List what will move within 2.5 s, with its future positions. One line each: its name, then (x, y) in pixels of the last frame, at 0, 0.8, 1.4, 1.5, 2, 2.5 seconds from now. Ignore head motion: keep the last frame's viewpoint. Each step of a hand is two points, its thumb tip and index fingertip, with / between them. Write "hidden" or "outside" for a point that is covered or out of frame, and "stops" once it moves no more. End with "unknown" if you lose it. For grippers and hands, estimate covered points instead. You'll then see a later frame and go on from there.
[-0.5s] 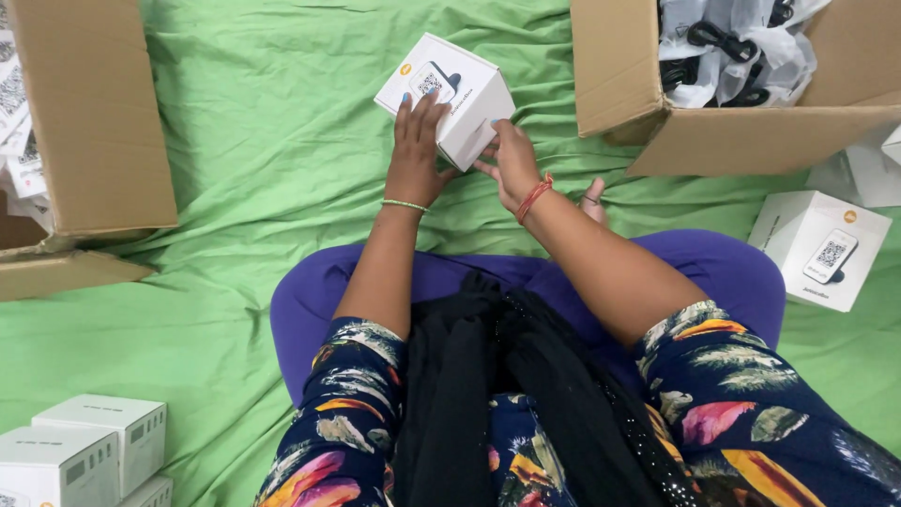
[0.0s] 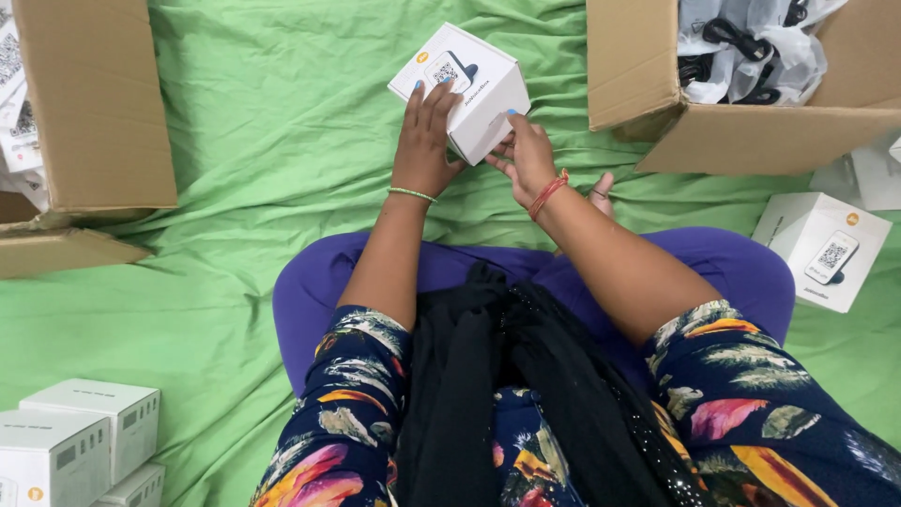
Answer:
white product box with QR stand picture: (462, 90) (423, 107) (455, 117) (456, 109) (460, 108) (451, 101)
left hand: (465, 165)/(459, 97) (378, 104)/(369, 89) (445, 127)/(399, 75) (467, 156)/(397, 64) (449, 147)/(427, 67) (415, 105)/(379, 66)
right hand: (511, 112)/(504, 123) (488, 116)/(478, 123) (470, 149)/(504, 68) (480, 143)/(502, 64) (465, 131)/(500, 57) (495, 133)/(519, 56)

